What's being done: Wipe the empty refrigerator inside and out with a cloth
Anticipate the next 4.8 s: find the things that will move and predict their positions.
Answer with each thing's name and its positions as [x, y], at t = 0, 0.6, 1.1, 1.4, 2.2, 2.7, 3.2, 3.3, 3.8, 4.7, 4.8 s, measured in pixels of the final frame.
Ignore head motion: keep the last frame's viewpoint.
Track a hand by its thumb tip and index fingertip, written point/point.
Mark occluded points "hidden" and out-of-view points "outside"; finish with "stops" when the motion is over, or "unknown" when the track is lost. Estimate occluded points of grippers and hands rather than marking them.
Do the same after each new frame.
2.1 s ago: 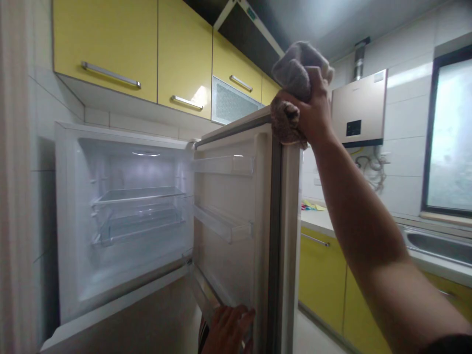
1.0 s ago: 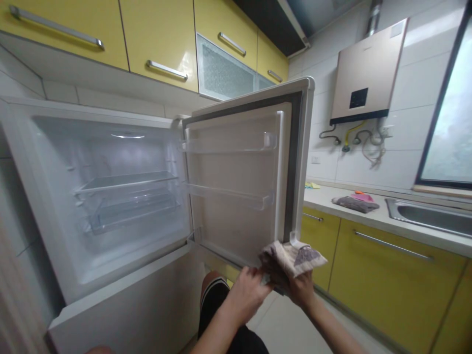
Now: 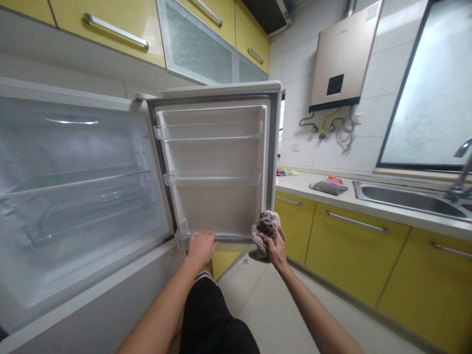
gray-brown patterned cloth: [265, 234] [229, 254] [222, 255] [223, 257] [223, 260] [201, 239] [235, 246] [242, 242] [286, 266] [270, 253] [277, 251]
white refrigerator door with clear racks: [215, 169] [216, 171] [221, 168] [223, 167] [229, 168] [222, 167] stops
left hand: [214, 244]/[217, 239] [203, 242]/[210, 233] [209, 237]/[211, 226] [208, 251]/[206, 230] [175, 248]/[188, 233] [174, 234]/[189, 223] [196, 241]/[192, 241] [196, 241]/[192, 241] [229, 241]/[225, 242] [228, 239]/[223, 247] [228, 239]/[222, 248]
right hand: [267, 235]/[265, 227] [227, 251]/[232, 241] [223, 245]/[224, 234] [227, 266]/[229, 247] [227, 259]/[228, 256] [178, 244]/[184, 241] [243, 242]/[242, 241] [256, 236]/[253, 236] [294, 267]/[294, 268] [278, 241]/[272, 238] [285, 243]/[279, 238]

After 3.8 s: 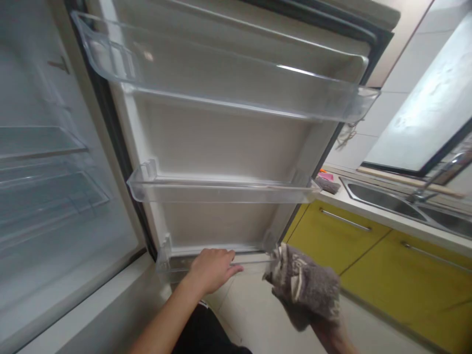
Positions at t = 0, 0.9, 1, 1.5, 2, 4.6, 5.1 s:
gray-brown patterned cloth: [302, 283] [282, 267] [290, 264] [244, 265] [174, 278] outside hidden
white refrigerator door with clear racks: [225, 152] [226, 151] [225, 151] [233, 150] [238, 156] [114, 164] [114, 164]
left hand: [242, 266]/[232, 262] [242, 265]/[229, 270] [242, 265]/[229, 272] [243, 263]/[231, 268] [246, 262]/[229, 263] unknown
right hand: [315, 288]/[311, 285] [295, 255]/[282, 247] [301, 256]/[289, 247] [239, 258]/[234, 259] [218, 254]/[196, 262] outside outside

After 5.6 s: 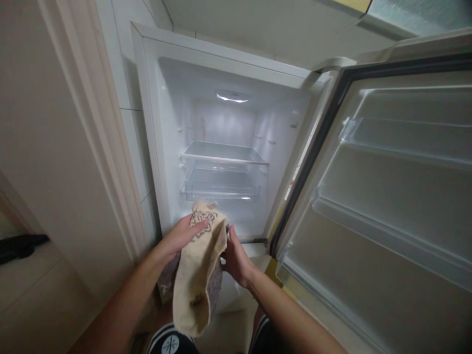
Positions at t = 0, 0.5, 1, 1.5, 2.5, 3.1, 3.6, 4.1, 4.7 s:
gray-brown patterned cloth: [198, 267] [205, 261] [216, 258] [211, 260] [199, 270] [217, 257] [218, 275] [209, 258] [214, 283]
left hand: [212, 218]/[209, 219] [193, 218]/[195, 213] [215, 230]/[217, 222] [227, 210]/[230, 197] [172, 235]/[178, 209] [185, 231]/[181, 219] [180, 223]/[176, 223] [171, 232]/[165, 228] [221, 231]/[226, 216]
right hand: [226, 225]/[207, 236] [224, 243]/[224, 246] [239, 241]/[239, 238] [236, 249]/[221, 255] [236, 263]/[241, 266] [250, 255]/[257, 259] [261, 250]/[266, 255] [251, 240]/[252, 239] [222, 232]/[225, 214]

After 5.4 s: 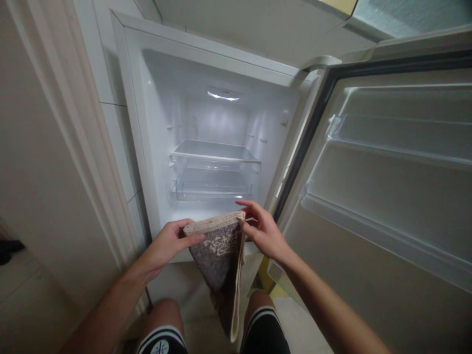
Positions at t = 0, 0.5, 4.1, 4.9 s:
gray-brown patterned cloth: [220, 261] [210, 247] [199, 219] [217, 238]
clear plastic drawer: [214, 184] [214, 184] [197, 255] [201, 244]
right hand: [239, 225]/[234, 204] [232, 189]/[234, 175] [192, 224]/[194, 214] [216, 244]/[213, 233]

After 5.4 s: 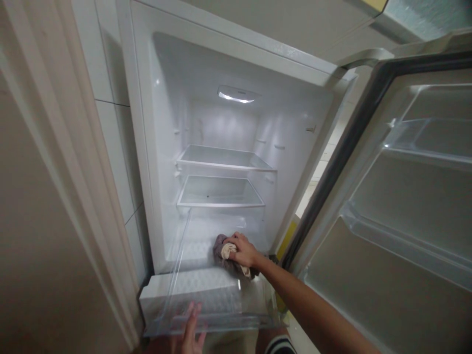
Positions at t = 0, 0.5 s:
gray-brown patterned cloth: [229, 255] [194, 275]
right hand: [227, 261]/[223, 250] [188, 286]/[182, 271]

